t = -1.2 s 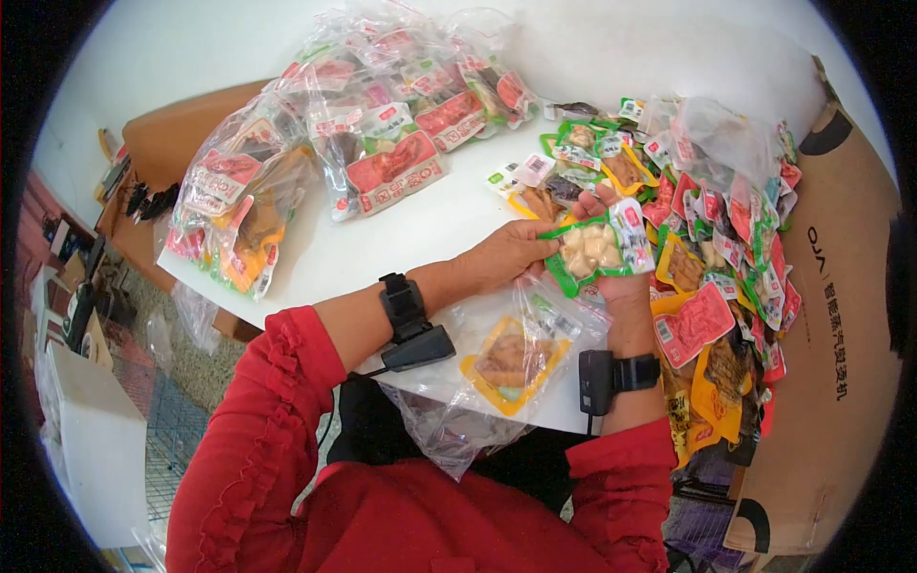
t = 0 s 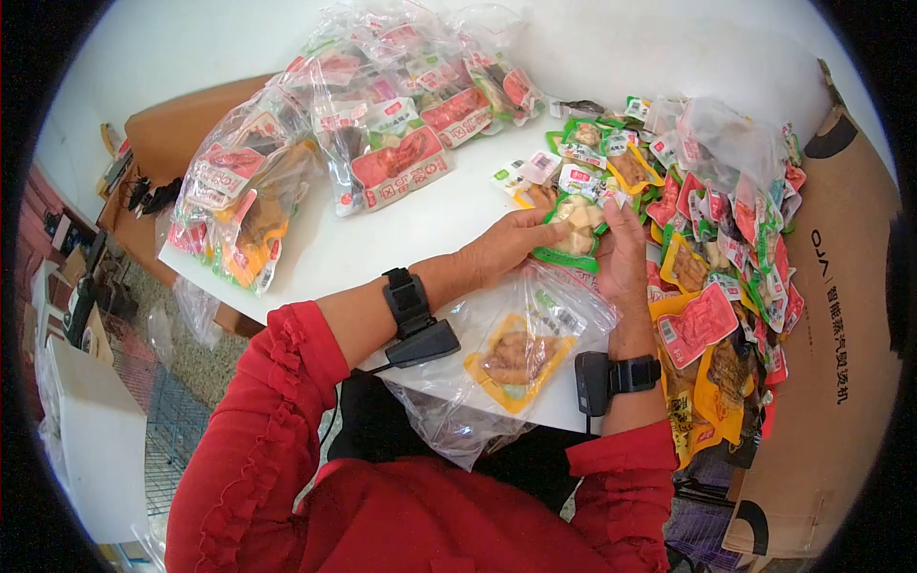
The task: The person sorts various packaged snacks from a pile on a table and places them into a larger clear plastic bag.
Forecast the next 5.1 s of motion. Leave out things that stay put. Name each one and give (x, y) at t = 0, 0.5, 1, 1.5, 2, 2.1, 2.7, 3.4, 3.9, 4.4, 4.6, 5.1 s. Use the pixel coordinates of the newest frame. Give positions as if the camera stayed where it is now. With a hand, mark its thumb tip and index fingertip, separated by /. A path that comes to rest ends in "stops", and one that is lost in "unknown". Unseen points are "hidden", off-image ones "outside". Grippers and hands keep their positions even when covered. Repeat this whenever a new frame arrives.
green snack packet with round white pieces: (576, 223) (571, 224) (576, 222) (581, 222) (601, 231) (598, 236) (542, 278) (483, 303) stops
clear plastic bag with a yellow snack packet: (512, 348) (512, 348) (512, 348) (512, 348) (513, 332) (512, 333) (515, 325) (505, 318) (507, 328) stops
left hand: (564, 230)/(577, 224) (552, 217)/(565, 226) (551, 212)/(572, 219) (569, 238)/(581, 221) (565, 250)/(572, 233) (559, 259)/(567, 242) (566, 242)/(565, 237) (554, 229)/(554, 226) (552, 252)/(551, 248) stops
right hand: (613, 202)/(601, 191) (617, 200)/(598, 190) (622, 203)/(602, 186) (616, 202)/(602, 192) (638, 210)/(632, 204) (633, 212)/(628, 205) (584, 230)/(581, 218) (574, 222)/(561, 214) (645, 216)/(646, 203) (642, 223)/(644, 209) (628, 225)/(630, 208) (621, 227)/(617, 203)

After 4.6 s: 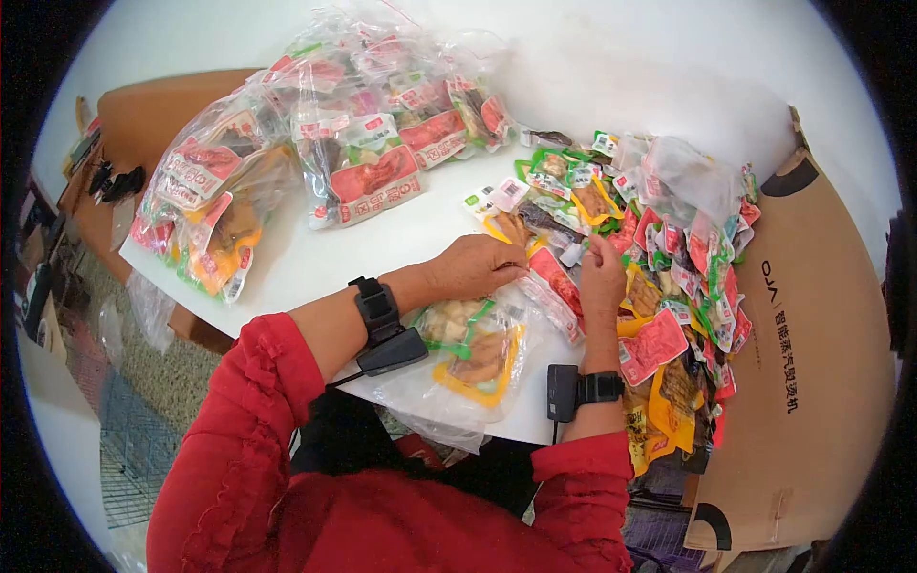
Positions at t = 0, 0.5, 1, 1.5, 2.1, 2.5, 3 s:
green and white snack packet with long pale pieces: (559, 209) (556, 212) (553, 217) (559, 235) (602, 234) (526, 228) (518, 235)
left hand: (522, 276)/(518, 272) (522, 277)/(517, 274) (521, 275)/(515, 277) (528, 256)/(522, 268) (516, 257)/(529, 237) (535, 254)/(538, 221) (506, 224)/(506, 230)
right hand: (589, 254)/(592, 239) (583, 256)/(580, 233) (585, 247)/(578, 232) (584, 240)/(602, 229) (651, 243)/(649, 230) (591, 230)/(580, 215) (534, 248)/(540, 237)

